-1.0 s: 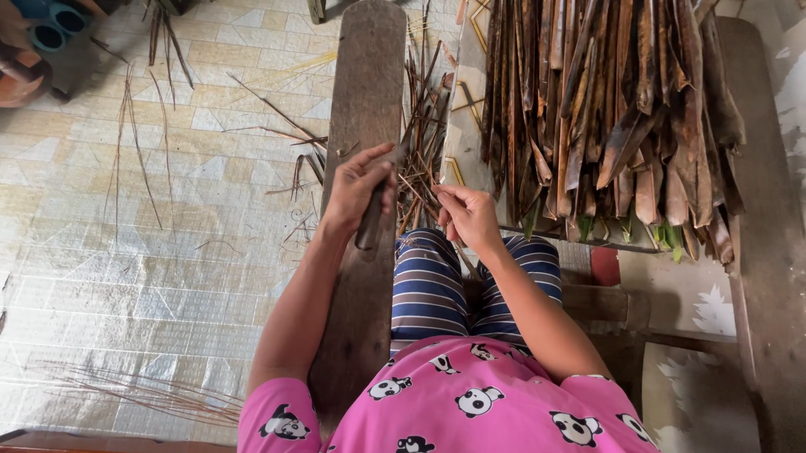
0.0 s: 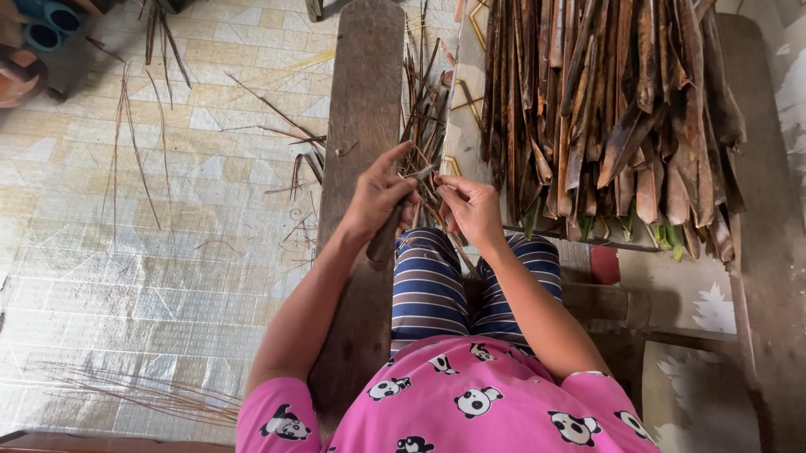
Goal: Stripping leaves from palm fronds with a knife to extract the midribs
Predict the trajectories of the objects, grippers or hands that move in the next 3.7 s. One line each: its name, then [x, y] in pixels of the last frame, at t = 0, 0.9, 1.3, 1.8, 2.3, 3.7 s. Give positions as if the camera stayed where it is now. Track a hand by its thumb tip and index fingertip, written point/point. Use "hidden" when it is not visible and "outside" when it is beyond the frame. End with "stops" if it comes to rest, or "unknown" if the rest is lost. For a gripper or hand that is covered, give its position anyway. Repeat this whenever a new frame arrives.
knife with dark wooden handle: [398, 211] [401, 214] [378, 207] [400, 214] [381, 207] [381, 213]
thin palm leaf midrib: [437, 186] [437, 192] [431, 194] [436, 192] [439, 196] [436, 207]
left hand: [411, 184]/[406, 145] [421, 190]/[413, 144] [388, 167]/[394, 155] [419, 189]/[413, 146] [394, 170]/[391, 150] [409, 190]/[413, 190]
right hand: [441, 190]/[435, 181] [440, 189]/[435, 181] [438, 200]/[431, 191] [440, 190]/[433, 183] [445, 198]/[439, 188] [578, 289]/[583, 283]

